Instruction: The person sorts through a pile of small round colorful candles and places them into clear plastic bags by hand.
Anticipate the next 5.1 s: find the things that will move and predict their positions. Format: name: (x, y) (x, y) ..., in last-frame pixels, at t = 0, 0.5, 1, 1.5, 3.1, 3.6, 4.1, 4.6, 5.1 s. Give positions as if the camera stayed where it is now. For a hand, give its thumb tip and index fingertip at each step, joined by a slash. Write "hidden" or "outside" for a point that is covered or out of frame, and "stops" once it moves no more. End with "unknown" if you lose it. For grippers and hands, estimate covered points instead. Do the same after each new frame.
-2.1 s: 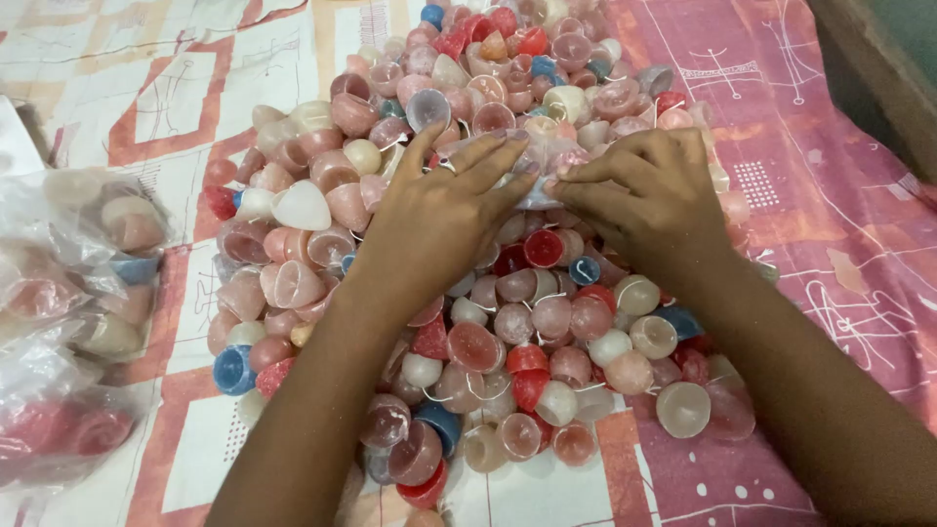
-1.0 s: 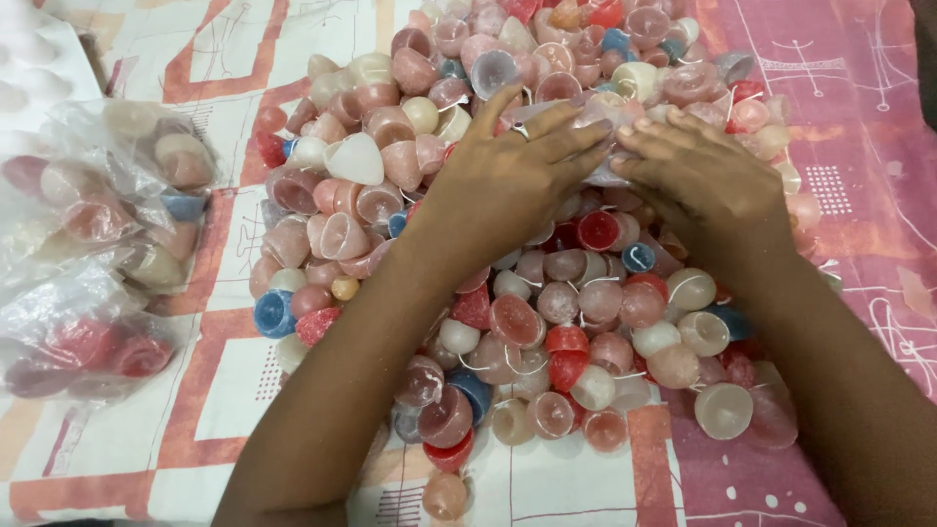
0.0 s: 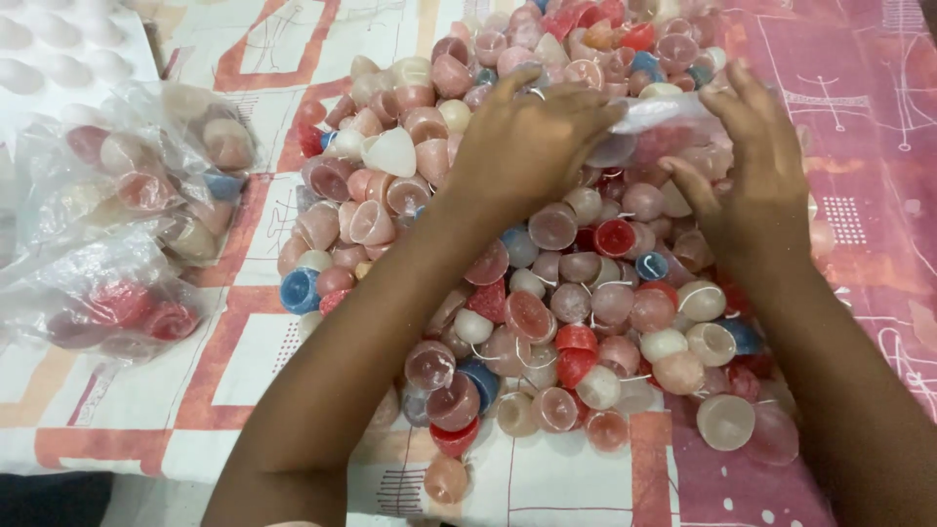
clear plastic bag of pink and blue-grey candles: (659, 129) (567, 46) (124, 63) (113, 153) (235, 107) stops
left hand: (596, 134)/(622, 107) outside/(519, 11) (74, 70)/(90, 80) (51, 144)/(61, 155) (288, 198)/(289, 174) (319, 244)/(311, 204) (367, 224)/(353, 174) (726, 378)/(772, 357) (716, 410)/(755, 385)
right hand: (660, 168)/(715, 96) (639, 198)/(654, 175) (627, 215)/(642, 189) (626, 217)/(636, 195) (630, 208)/(636, 187) (712, 265)/(713, 231) outside outside outside

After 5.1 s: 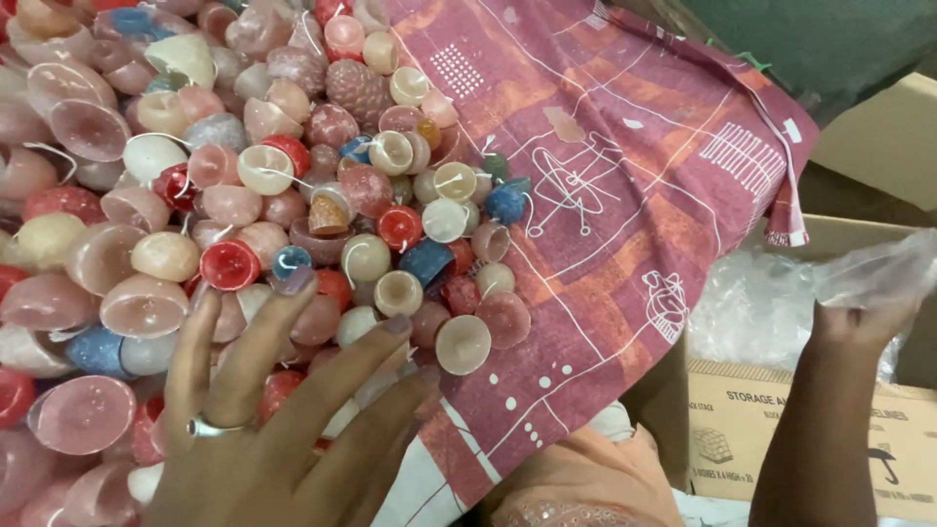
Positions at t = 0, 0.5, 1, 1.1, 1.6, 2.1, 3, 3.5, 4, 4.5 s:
clear zip bag for red and cream candles: (881, 274) (646, 282) (52, 363) (28, 355) (191, 268) (63, 287) (16, 300) (84, 289) outside outside
left hand: (410, 418)/(411, 378) (299, 462)/(137, 310) outside outside (173, 457)/(123, 372) (72, 388)/(55, 376) (24, 418)/outside (236, 456)/(218, 372) (8, 451)/outside outside
right hand: (895, 258)/(899, 249) (570, 145)/(528, 117) (138, 395)/(72, 102) (156, 434)/outside (250, 146)/(234, 24) (223, 350)/(166, 295) (221, 406)/(192, 396) (263, 389)/(191, 349) (337, 243)/(326, 248) outside

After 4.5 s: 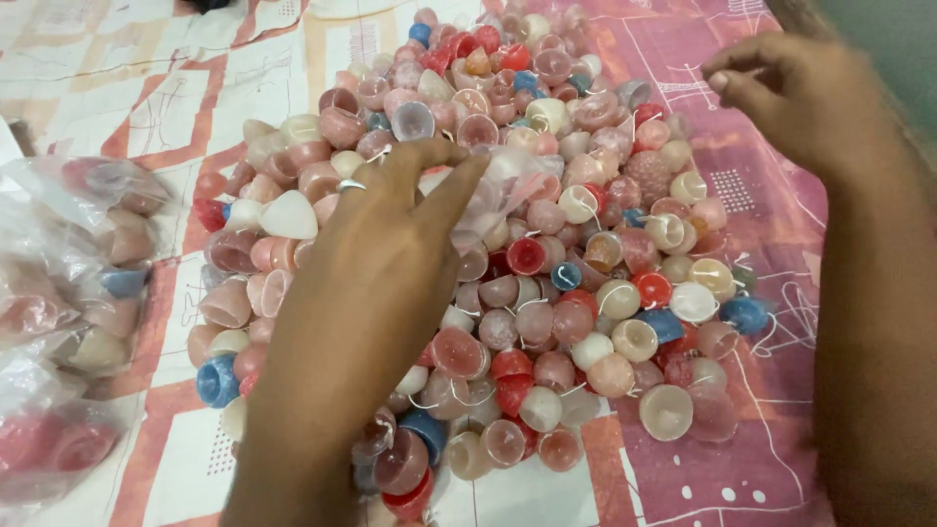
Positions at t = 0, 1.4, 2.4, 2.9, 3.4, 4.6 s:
clear zip bag for red and cream candles: (505, 187) (515, 195) (537, 207) (537, 216) (540, 212) (529, 223)
red cup-shaped candle: (596, 198) hidden hidden hidden hidden (601, 172)
cream cup-shaped candle: (688, 187) hidden (691, 183) (574, 209) hidden (513, 243)
left hand: (435, 247)/(471, 166) (489, 270)/(534, 174) (481, 271)/(517, 174) (511, 262)/(535, 174) (485, 265)/(523, 177) (489, 267)/(523, 181)
right hand: (717, 83)/(717, 67) (529, 230)/(552, 182) (681, 194)/(696, 165) (555, 244)/(564, 221) (588, 231)/(572, 175) (602, 222)/(607, 156)

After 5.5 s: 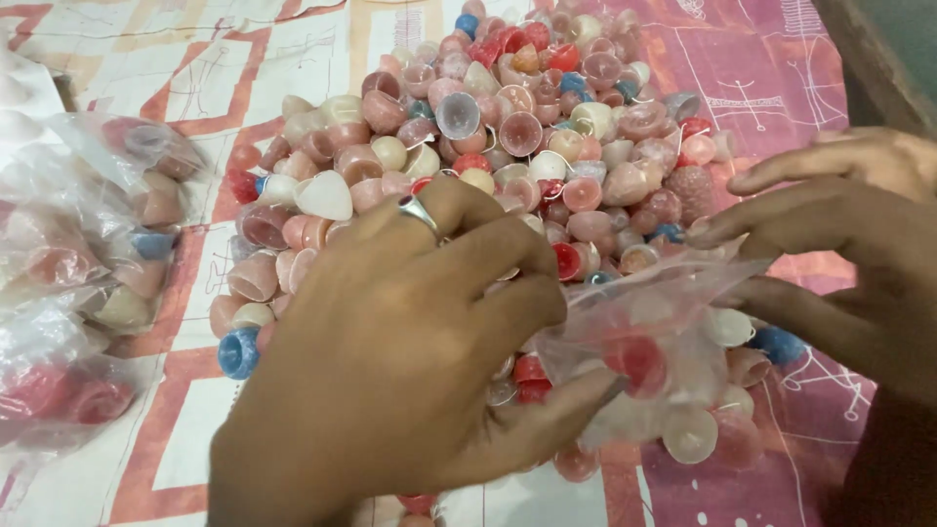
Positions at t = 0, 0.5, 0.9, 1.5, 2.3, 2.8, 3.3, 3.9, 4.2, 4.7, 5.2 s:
clear zip bag for red and cream candles: (644, 344) (611, 214) (614, 225) (608, 250) (602, 273) (606, 282) (601, 289) (599, 297) (606, 290) (9, 130) (2, 189)
red cup-shaped candle: (635, 363) (593, 214) (604, 245) (594, 263) (601, 285) hidden hidden hidden hidden (11, 106) outside
left hand: (598, 374)/(542, 311) (549, 190)/(542, 158) (562, 200)/(555, 141) (566, 221)/(579, 187) (560, 245)/(573, 234) (581, 300)/(587, 253) (575, 286)/(570, 273) (567, 280)/(581, 266) (579, 275)/(590, 268) outside outside
right hand: (720, 304)/(726, 268) (689, 182)/(703, 169) (685, 207)/(699, 176) (645, 255)/(651, 218) (644, 269)/(636, 234) (627, 300)/(623, 255) (628, 297)/(626, 266) (628, 306)/(635, 272) (638, 296)/(641, 265) (650, 229)/(663, 204) (612, 241)/(614, 218)

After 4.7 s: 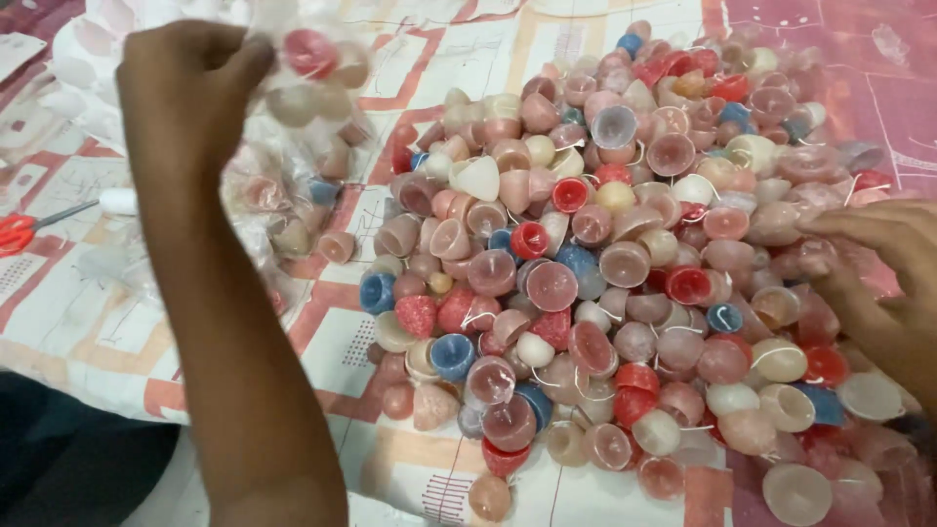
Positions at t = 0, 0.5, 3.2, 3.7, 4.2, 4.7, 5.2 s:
clear zip bag for red and cream candles: (305, 70) (246, 124) hidden hidden (297, 143) stops
empty clear zip bag: hidden hidden outside outside outside (773, 308) (787, 229)
red cup-shaped candle: (309, 53) (228, 94) hidden hidden (281, 130) stops
left hand: (262, 44)/(249, 42) (208, 108)/(214, 116) unknown
right hand: (806, 255)/(829, 231) (757, 260)/(763, 238) outside outside unknown

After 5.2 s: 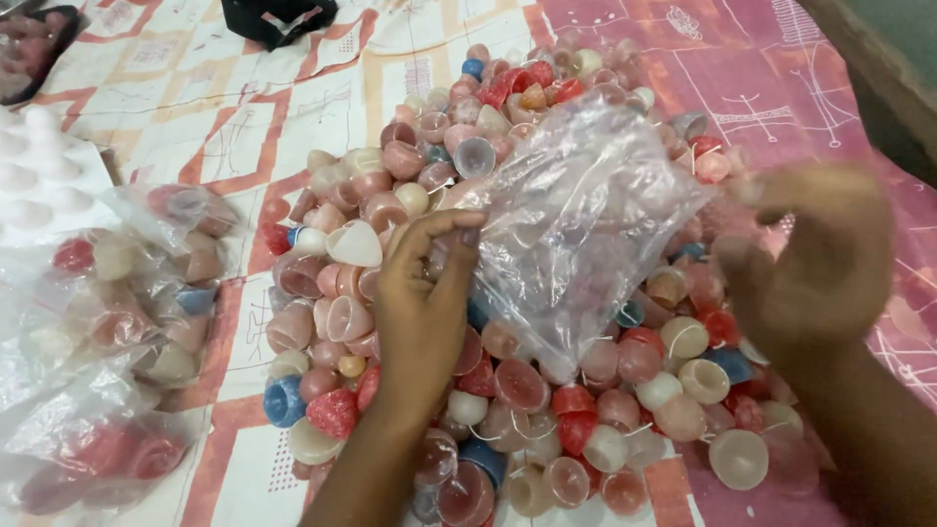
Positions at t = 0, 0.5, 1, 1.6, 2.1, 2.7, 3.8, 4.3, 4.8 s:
empty clear zip bag: (578, 227) (572, 214) (571, 215) (571, 222) (568, 227) (569, 227) (591, 243) (536, 186) (462, 126)
left hand: (473, 241)/(473, 210) (444, 247)/(440, 194) (427, 244)/(435, 211) (493, 283)/(460, 226) (535, 310)/(525, 299) (507, 315)/(531, 258) (573, 343)/(606, 296) (456, 249)/(486, 161) (372, 210)/(389, 101)
right hand: (702, 235)/(722, 201) (616, 273)/(611, 248) (616, 276)/(620, 258) (618, 285)/(618, 270) (620, 313)/(620, 305) (593, 371)/(586, 347) (613, 308)/(589, 272) (750, 152)/(737, 134) (735, 171)/(695, 111)

